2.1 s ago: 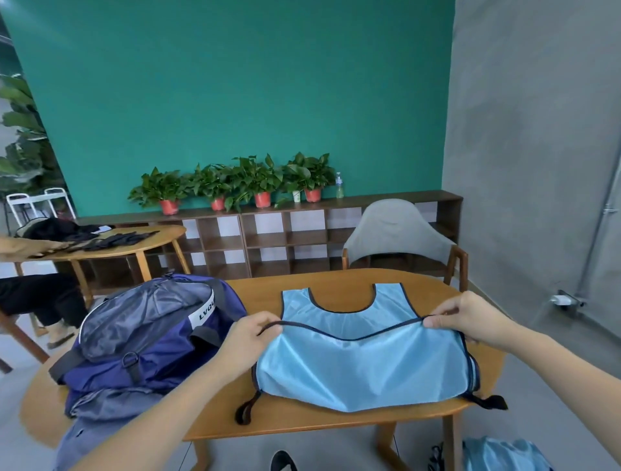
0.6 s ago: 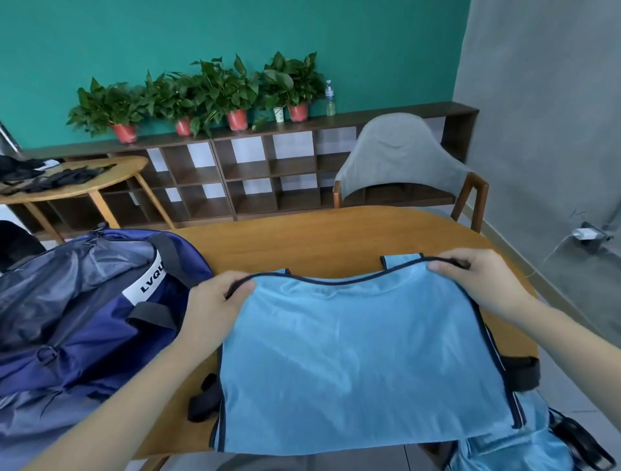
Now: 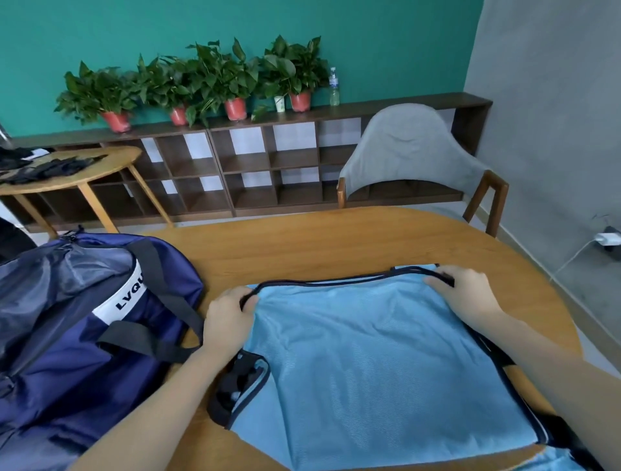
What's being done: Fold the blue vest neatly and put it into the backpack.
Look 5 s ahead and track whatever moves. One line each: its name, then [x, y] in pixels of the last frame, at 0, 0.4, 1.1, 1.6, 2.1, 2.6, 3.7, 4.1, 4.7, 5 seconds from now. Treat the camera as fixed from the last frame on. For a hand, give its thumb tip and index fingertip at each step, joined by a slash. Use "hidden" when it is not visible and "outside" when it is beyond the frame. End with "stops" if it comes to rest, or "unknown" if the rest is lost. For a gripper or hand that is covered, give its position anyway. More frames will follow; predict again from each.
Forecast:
light blue vest with black trim: [374, 369] [364, 353] [360, 362] [351, 364] [375, 371] [359, 362] [331, 359] [337, 379] [367, 457] [361, 414]
left hand: [253, 297]/[254, 300] [243, 280]/[245, 282] [340, 408]/[314, 366] [310, 429]/[270, 381] [272, 322]/[277, 295] [312, 315]/[302, 283] [273, 457]/[274, 423] outside/[260, 469] outside [251, 375]/[251, 375]
right hand: [426, 277]/[433, 287] [426, 252]/[429, 256] [375, 361]/[372, 326] [369, 362]/[376, 319] [388, 329]/[413, 337] [341, 284]/[341, 264] [396, 440]/[392, 414] outside/[439, 453] outside/[480, 470] [444, 355]/[440, 346]

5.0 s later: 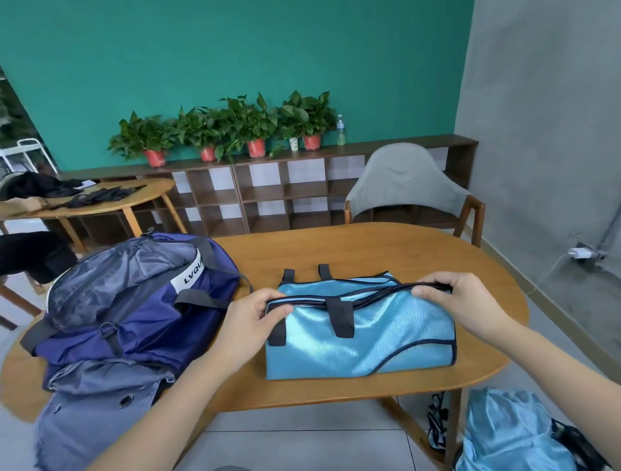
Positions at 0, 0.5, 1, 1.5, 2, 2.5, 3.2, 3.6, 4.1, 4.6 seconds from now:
light blue vest with black trim: [361, 330] [351, 321] [344, 316] [355, 328] [362, 346] [364, 347] [374, 344] [354, 319] [353, 325] [365, 339]
left hand: [289, 307]/[290, 306] [291, 284]/[288, 285] [286, 291]/[284, 288] [343, 341]/[328, 327] [304, 331]/[308, 305] [318, 309]/[307, 284] [380, 356]/[355, 317] [322, 317]/[317, 300] [356, 390]/[352, 366] [357, 379]/[352, 377]
right hand: [413, 292]/[412, 291] [377, 274]/[379, 277] [379, 294]/[381, 294] [378, 324]/[378, 324] [369, 318]/[351, 310] [348, 313]/[338, 291] [373, 314]/[363, 301] [384, 316]/[381, 304] [390, 386]/[383, 363] [408, 401]/[405, 384]

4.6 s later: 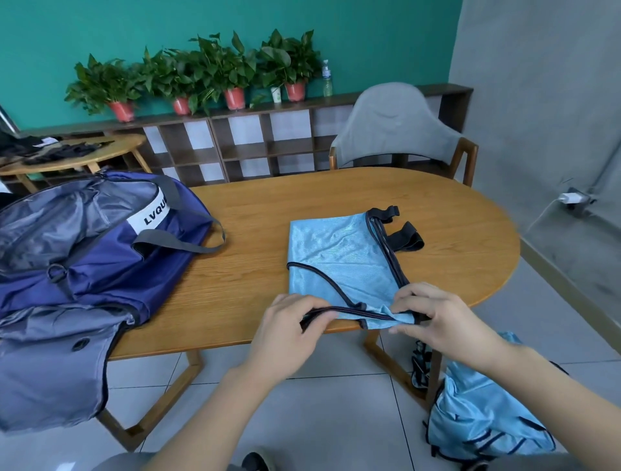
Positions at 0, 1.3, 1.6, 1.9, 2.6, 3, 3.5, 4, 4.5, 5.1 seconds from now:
light blue vest with black trim: [344, 270] [354, 267] [354, 267] [343, 262] [339, 253] [339, 248] [347, 253] [345, 266] [333, 257] [341, 264]
left hand: [335, 310]/[330, 310] [302, 237]/[301, 231] [312, 245]/[321, 237] [315, 248]/[321, 245] [313, 283]/[323, 279] [324, 280]/[323, 274] [318, 246]/[316, 243] [317, 245]/[323, 236] [323, 244]/[304, 269] [346, 274]/[332, 266]
right hand: [390, 329]/[388, 315] [373, 227]/[372, 229] [369, 224]/[376, 221] [344, 250]/[361, 262] [349, 295]/[350, 288] [356, 275]/[360, 272] [380, 249]/[381, 254] [374, 240]/[373, 237] [375, 235]/[379, 233] [357, 269]/[367, 255]

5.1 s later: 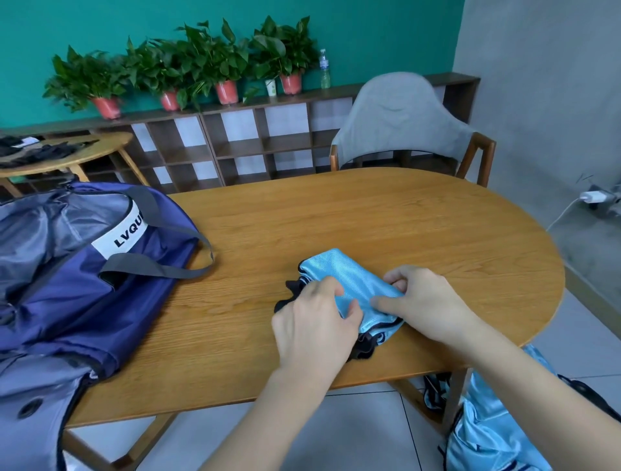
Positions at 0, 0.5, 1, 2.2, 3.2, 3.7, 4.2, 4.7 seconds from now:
light blue vest with black trim: [351, 294] [357, 289] [349, 280] [25, 234] [102, 230] [110, 229] [108, 226] [101, 226]
left hand: [358, 307]/[341, 298] [335, 291]/[333, 277] [329, 292]/[339, 269] outside [76, 245]/[76, 226] [75, 262]/[98, 237] [69, 254]/[90, 229] [81, 236]/[101, 211]
right hand: [371, 300]/[382, 281] [389, 272]/[388, 237] [374, 284]/[372, 279] [41, 253]/[38, 213] [108, 244]/[115, 222] [100, 240]/[125, 218] [102, 252]/[121, 219] [110, 233]/[100, 219]

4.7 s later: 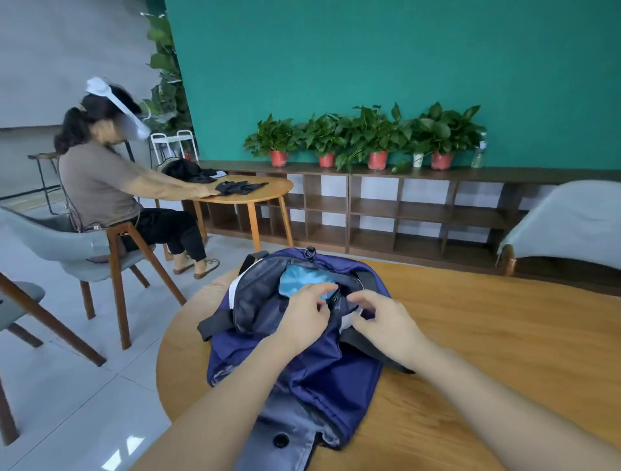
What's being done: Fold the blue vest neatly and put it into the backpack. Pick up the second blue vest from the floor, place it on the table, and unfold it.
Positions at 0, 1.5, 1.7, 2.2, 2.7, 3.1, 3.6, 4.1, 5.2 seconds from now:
left hand: [319, 306]/[336, 288] outside outside outside outside outside outside [575, 332]/[597, 315] outside
right hand: [356, 319]/[347, 301] outside outside outside outside outside outside outside outside

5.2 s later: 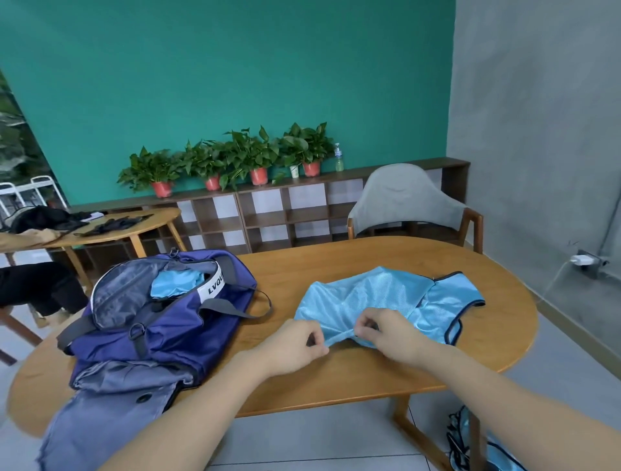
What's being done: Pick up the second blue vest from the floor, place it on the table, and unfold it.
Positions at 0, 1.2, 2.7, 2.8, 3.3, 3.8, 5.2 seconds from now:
light blue vest with black trim: [383, 303] [379, 227] [349, 230] [347, 233] [346, 280] [348, 291] [353, 317]
left hand: [330, 348]/[320, 350] [268, 93]/[265, 99] [283, 145]/[282, 153] [282, 148]/[277, 159] [284, 232]/[281, 234] [296, 294]/[295, 277] [294, 335]/[299, 315]
right hand: [358, 331]/[359, 335] [435, 129]/[432, 130] [397, 131]/[402, 136] [390, 138]/[401, 147] [380, 221]/[382, 227] [389, 274]/[396, 264] [415, 306]/[422, 297]

